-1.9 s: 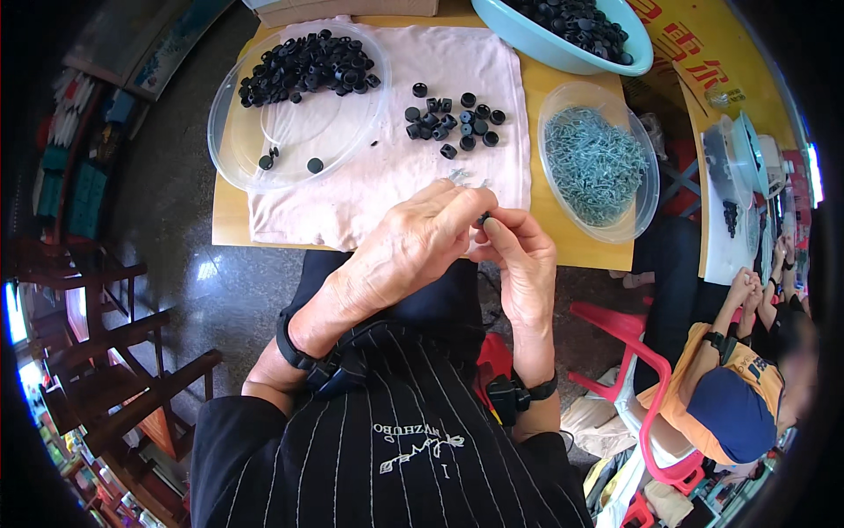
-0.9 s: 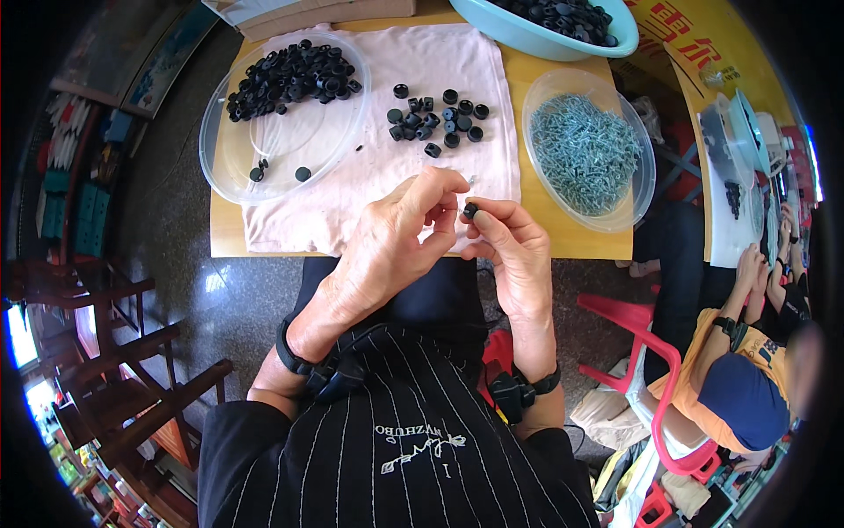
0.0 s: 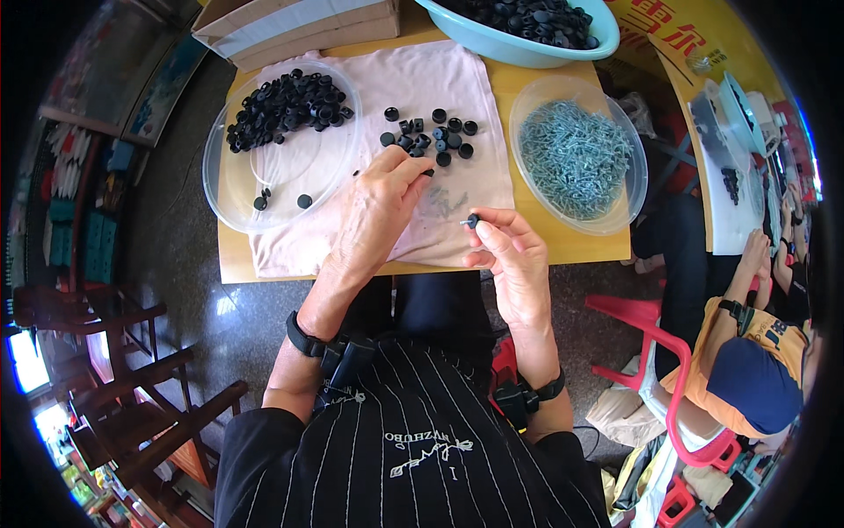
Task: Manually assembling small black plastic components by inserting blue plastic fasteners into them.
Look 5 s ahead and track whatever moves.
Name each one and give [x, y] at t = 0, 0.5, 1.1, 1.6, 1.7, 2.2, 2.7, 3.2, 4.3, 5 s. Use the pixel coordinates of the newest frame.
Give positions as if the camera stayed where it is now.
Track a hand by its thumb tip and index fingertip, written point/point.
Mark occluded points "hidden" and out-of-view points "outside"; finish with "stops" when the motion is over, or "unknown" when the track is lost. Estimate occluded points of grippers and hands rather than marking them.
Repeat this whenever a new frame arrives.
black plastic wheel cap: [472, 220] [469, 219] [468, 236] [453, 239] [449, 236] [450, 232] [452, 238] [453, 236] [472, 239] [503, 163]
black plastic round housing: [429, 172] [436, 217] [437, 240] [427, 242] [430, 242] [434, 233] [439, 242] [445, 240] [466, 246] [499, 161]
small bluish pin: [463, 222] [458, 217] [457, 236] [444, 239] hidden hidden hidden hidden hidden hidden
left hand: [425, 180]/[427, 166] [432, 229]/[423, 211] [429, 250]/[435, 217] [418, 252]/[422, 218] [421, 254]/[422, 221] [424, 247]/[426, 220] [427, 252]/[436, 224] [434, 252]/[438, 224] [457, 259]/[458, 239] [434, 214]/[437, 179]
right hand: [483, 225]/[474, 213] [481, 227]/[473, 212] [487, 244]/[469, 228] [463, 250]/[460, 229] [456, 251]/[459, 229] [458, 252]/[463, 225] [466, 260]/[464, 231] [471, 254]/[470, 227] [476, 256]/[479, 231] [502, 176]/[513, 152]

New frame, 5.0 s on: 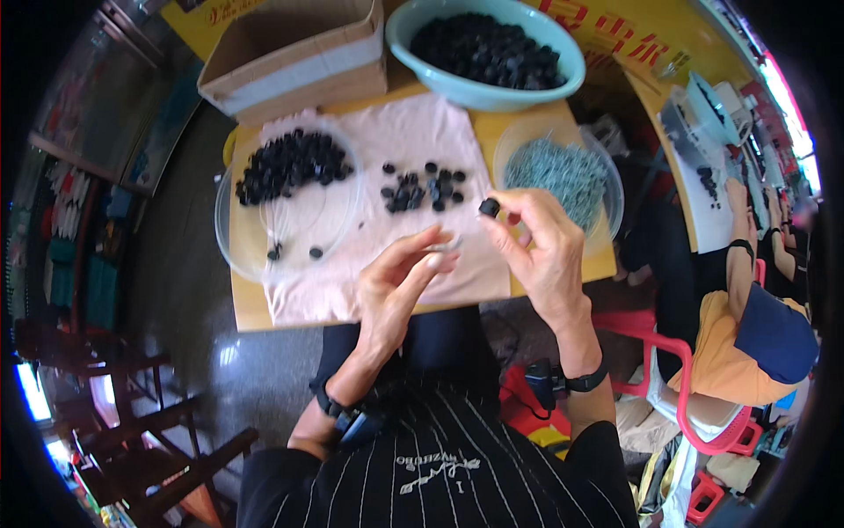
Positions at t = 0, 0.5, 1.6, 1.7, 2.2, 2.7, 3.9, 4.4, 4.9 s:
black plastic wheel cap: hidden hidden hidden hidden hidden hidden [469, 237] [482, 266] [482, 258]
left hand: [435, 258]/[435, 226] [416, 258]/[419, 245] [420, 263]/[424, 250] [419, 264]/[422, 250] [419, 250]/[422, 238] [422, 240]/[426, 229] [422, 245]/[425, 232] [457, 248]/[455, 238] [453, 249]/[449, 241]
right hand: [492, 219]/[499, 196] [519, 73]/[545, 45] [489, 65]/[495, 48] [491, 64]/[495, 44] [498, 73]/[497, 58] [457, 209]/[462, 196] [469, 249]/[469, 231] [485, 273]/[485, 257] [483, 269]/[487, 254]

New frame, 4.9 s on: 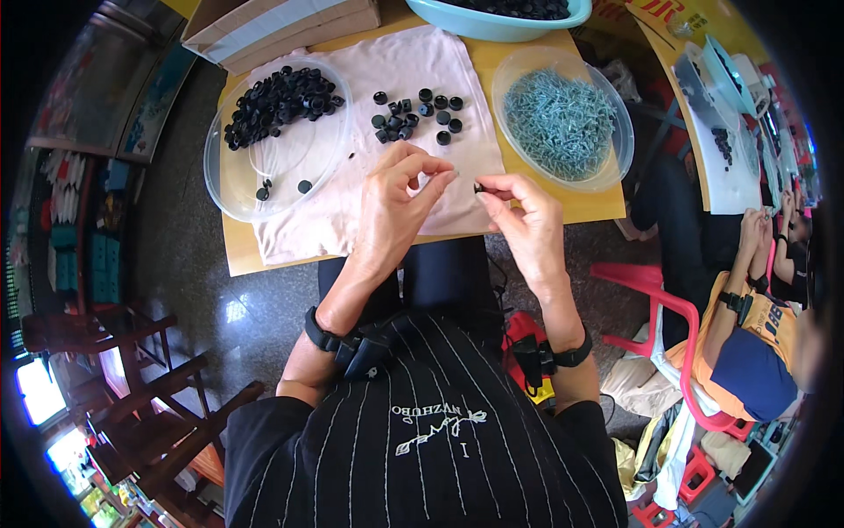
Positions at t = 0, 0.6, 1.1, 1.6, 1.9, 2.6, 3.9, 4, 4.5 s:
black plastic wheel cap: [479, 189] [473, 194] [472, 198] [472, 203] [475, 200] [496, 179] [484, 193] [483, 192] [467, 193]
black plastic round housing: [443, 137] [443, 137] [443, 137] [443, 137] [443, 137] [450, 142] [450, 199] [450, 198] [445, 194]
small bluish pin: [455, 174] [461, 197] hidden hidden hidden [485, 182] [471, 197] [470, 196] [457, 195]
left hand: [447, 179]/[443, 171] [453, 205]/[448, 196] [460, 217]/[455, 210] [456, 212]/[453, 204] [457, 214]/[454, 200] [445, 152]/[444, 134] [440, 219]/[444, 186] [440, 217]/[444, 184] [425, 205]/[438, 178]
right hand: [481, 201]/[484, 185] [486, 199]/[473, 186] [481, 211]/[467, 200] [483, 207]/[469, 194] [488, 206]/[473, 191] [500, 188]/[496, 171] [500, 201]/[484, 179] [499, 201]/[486, 178] [474, 204]/[474, 181]

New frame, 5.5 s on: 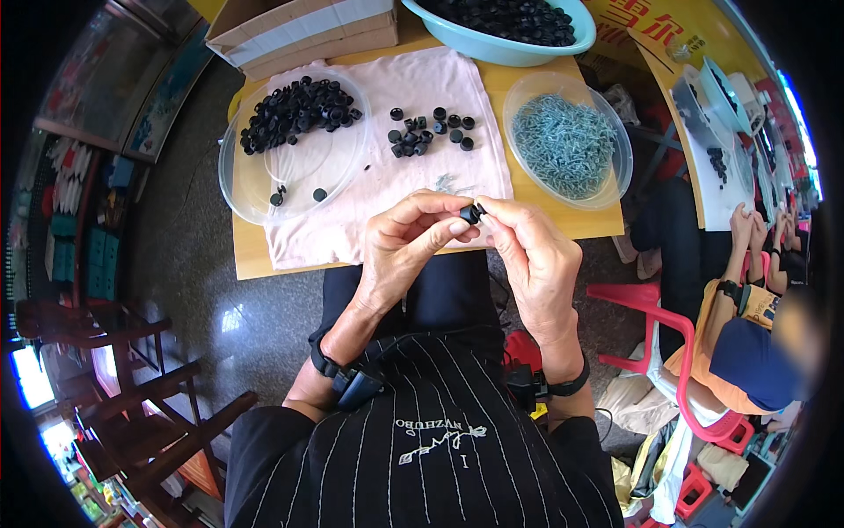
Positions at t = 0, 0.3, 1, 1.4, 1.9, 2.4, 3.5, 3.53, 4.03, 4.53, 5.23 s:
black plastic wheel cap: [477, 210] [478, 209] [478, 203] [476, 201] [504, 93] hidden hidden hidden hidden hidden hidden
black plastic round housing: [468, 214] [470, 213] [472, 208] [470, 202] [499, 89] hidden hidden hidden hidden hidden hidden
black plastic wheel cap: hidden hidden hidden hidden hidden hidden [486, 208] [486, 207] [481, 192] [472, 195] [486, 190]
small bluish pin: hidden hidden hidden hidden hidden hidden hidden hidden [460, 182] [460, 193] [477, 191]
left hand: [457, 228]/[464, 202] [458, 226]/[466, 203] [463, 219]/[466, 204] [461, 213]/[465, 197] [452, 150]/[449, 131] [438, 146]/[438, 134] [459, 195]/[465, 184] [458, 195]/[465, 184] [449, 188]/[450, 168] [448, 206]/[449, 189] [464, 203]/[463, 176]
right hand: [493, 224]/[490, 200] [489, 222]/[490, 203] [481, 224]/[487, 197] [479, 218]/[483, 193] [502, 112]/[511, 98] [518, 38]/[530, 23] [490, 214]/[495, 206] [490, 215]/[494, 207] [492, 199]/[482, 187] [486, 203]/[469, 187] [496, 197]/[486, 188]

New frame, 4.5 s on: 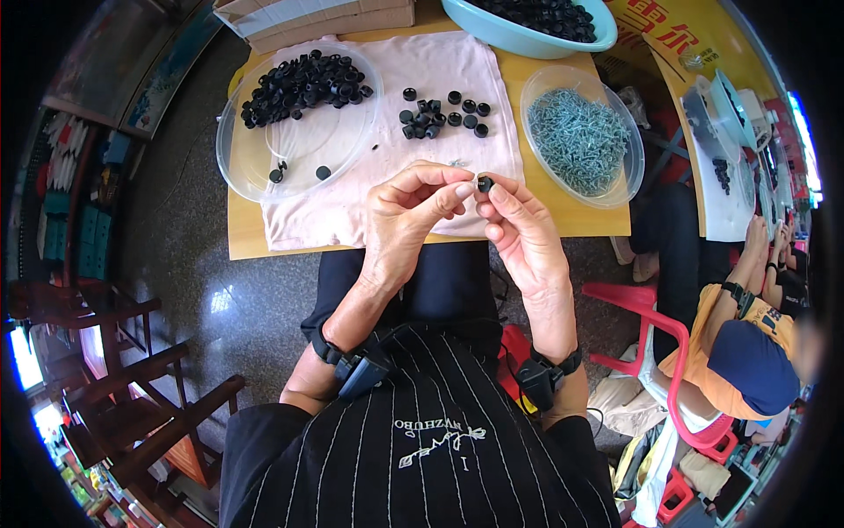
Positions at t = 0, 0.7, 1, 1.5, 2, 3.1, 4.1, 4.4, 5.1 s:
black plastic wheel cap: [485, 183] [499, 179] [499, 182] [515, 184] [502, 205] [494, 202] [487, 199] stops
black plastic round housing: [454, 119] [454, 119] [453, 121] [478, 157] [472, 201] [471, 201] [477, 205] [476, 199] [477, 196]
small bluish pin: [475, 180] [489, 180] [488, 183] [504, 185] [489, 206] [485, 202] hidden hidden hidden
left hand: [462, 192]/[463, 175] [477, 191]/[477, 163] [449, 133]/[449, 111] [476, 173]/[476, 152] [471, 219]/[475, 186] [458, 217]/[458, 187] [467, 223]/[469, 198] [467, 217]/[465, 193] [469, 212]/[469, 195]
right hand: [500, 192]/[483, 175] [509, 187]/[499, 177] [509, 187]/[501, 177] [522, 194]/[520, 175] [508, 217]/[505, 194] [493, 218]/[505, 193] [494, 211]/[494, 190] [481, 219]/[493, 187] [483, 211]/[491, 192]

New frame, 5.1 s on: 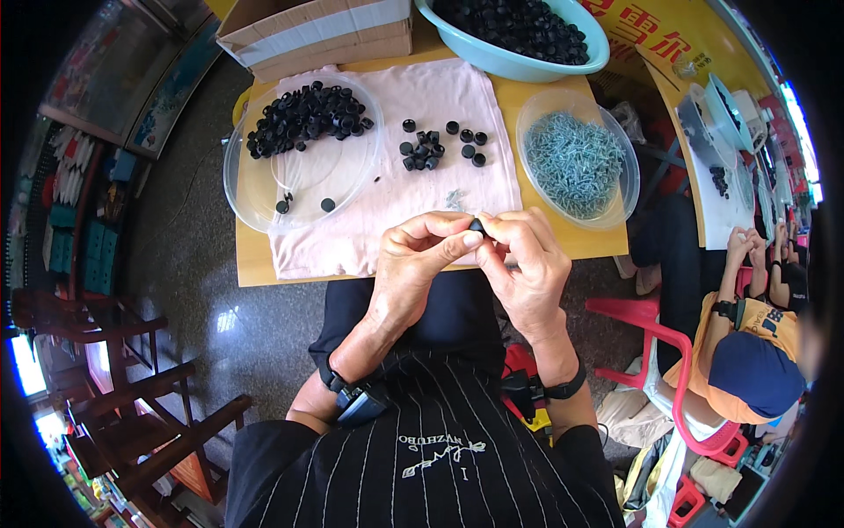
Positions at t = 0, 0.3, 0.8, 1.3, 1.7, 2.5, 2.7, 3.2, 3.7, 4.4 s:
black plastic wheel cap: [480, 226] [479, 158] hidden hidden hidden hidden hidden hidden hidden hidden
black plastic round housing: [475, 226] [474, 156] hidden hidden hidden hidden hidden hidden hidden hidden
left hand: [468, 241]/[468, 225] [438, 204]/[436, 185] [434, 208]/[435, 198] [436, 174]/[438, 167] [412, 177]/[414, 153] [425, 198]/[418, 154] [425, 197]/[421, 156] [424, 197]/[420, 159] [422, 197]/[420, 162] [434, 197]/[434, 164]
right hand: [481, 239]/[488, 221] [482, 170]/[488, 154] [541, 48]/[545, 36] [492, 184]/[492, 168] [481, 180]/[485, 167] [457, 146]/[454, 136] [455, 151]/[454, 138] [464, 149]/[467, 146] [458, 148]/[459, 134] [461, 170]/[468, 155]

